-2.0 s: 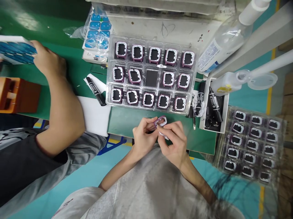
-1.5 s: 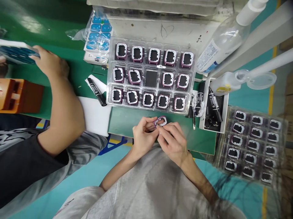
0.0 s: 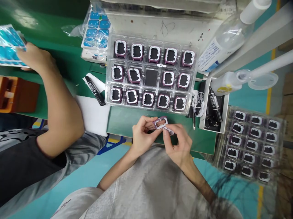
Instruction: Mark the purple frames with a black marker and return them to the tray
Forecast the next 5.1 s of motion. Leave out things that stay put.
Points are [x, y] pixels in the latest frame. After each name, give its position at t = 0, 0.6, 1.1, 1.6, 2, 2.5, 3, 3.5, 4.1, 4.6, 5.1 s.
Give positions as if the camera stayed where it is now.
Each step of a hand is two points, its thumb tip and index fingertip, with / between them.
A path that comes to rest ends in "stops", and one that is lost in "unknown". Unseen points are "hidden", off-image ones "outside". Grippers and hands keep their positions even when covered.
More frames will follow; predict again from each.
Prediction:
small white wipe: [168, 130] [165, 129] [166, 129] [165, 128] [164, 130] [159, 129] hidden hidden hidden hidden hidden
right hand: [165, 132]/[163, 127] [163, 133]/[163, 129] [164, 131]/[161, 128] [167, 132]/[164, 129] [161, 130]/[158, 130] [162, 133]/[157, 132] [163, 134]/[156, 133] [161, 136]/[156, 136] [165, 134]/[159, 135] [164, 135]/[156, 133] [172, 135]/[168, 136]

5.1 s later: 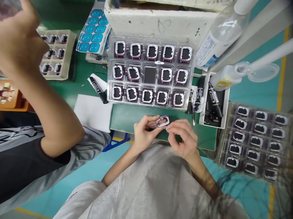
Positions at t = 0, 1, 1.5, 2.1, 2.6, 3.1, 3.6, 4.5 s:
black marker: [215, 101] [215, 101] [219, 112] [226, 127] [187, 142] [185, 139] [185, 139] [178, 144]
left hand: [167, 126]/[159, 118] [163, 126]/[164, 112] [164, 125]/[168, 117] stops
right hand: [171, 130]/[166, 131] [189, 123]/[188, 118] unknown

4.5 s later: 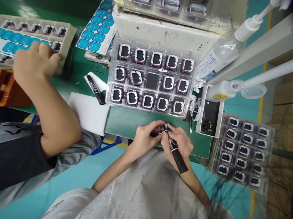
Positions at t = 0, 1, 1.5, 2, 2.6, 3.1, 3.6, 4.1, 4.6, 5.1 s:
purple watch frame with white rim: [163, 128] [163, 128] [163, 129] [163, 130] [162, 128] [161, 128] [153, 91] [153, 85] [153, 80] [153, 80]
purple watch frame with white rim: [168, 83] [168, 83] [168, 83] [168, 83] [168, 83] [168, 83] [168, 83] [169, 84] [167, 87] [165, 129]
black marker: [176, 151] [177, 151] [182, 151] [186, 152] [189, 155] [192, 159] [190, 157] [193, 155] [196, 156] [189, 152]
left hand: [163, 132]/[165, 125] [163, 132]/[165, 124] [167, 136]/[165, 123] [170, 139]/[166, 125] [168, 138]/[165, 123] [168, 137]/[165, 121] [159, 101]/[156, 84] [169, 89]/[169, 82] [166, 98]/[173, 82] [168, 136]/[170, 123]
right hand: [163, 136]/[163, 137] [163, 134]/[166, 135] [166, 136]/[170, 137] [169, 138]/[175, 137] [173, 143]/[179, 142] [178, 145]/[185, 142] [176, 147]/[187, 143] [179, 144]/[188, 140] [185, 142]/[192, 141] [174, 138]/[181, 136]

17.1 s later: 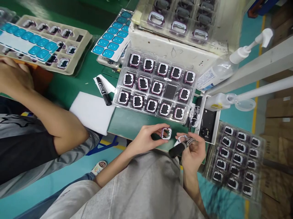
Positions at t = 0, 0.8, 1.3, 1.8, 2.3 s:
small white wipe: [177, 141] [174, 141] [173, 141] [171, 139] [168, 139]

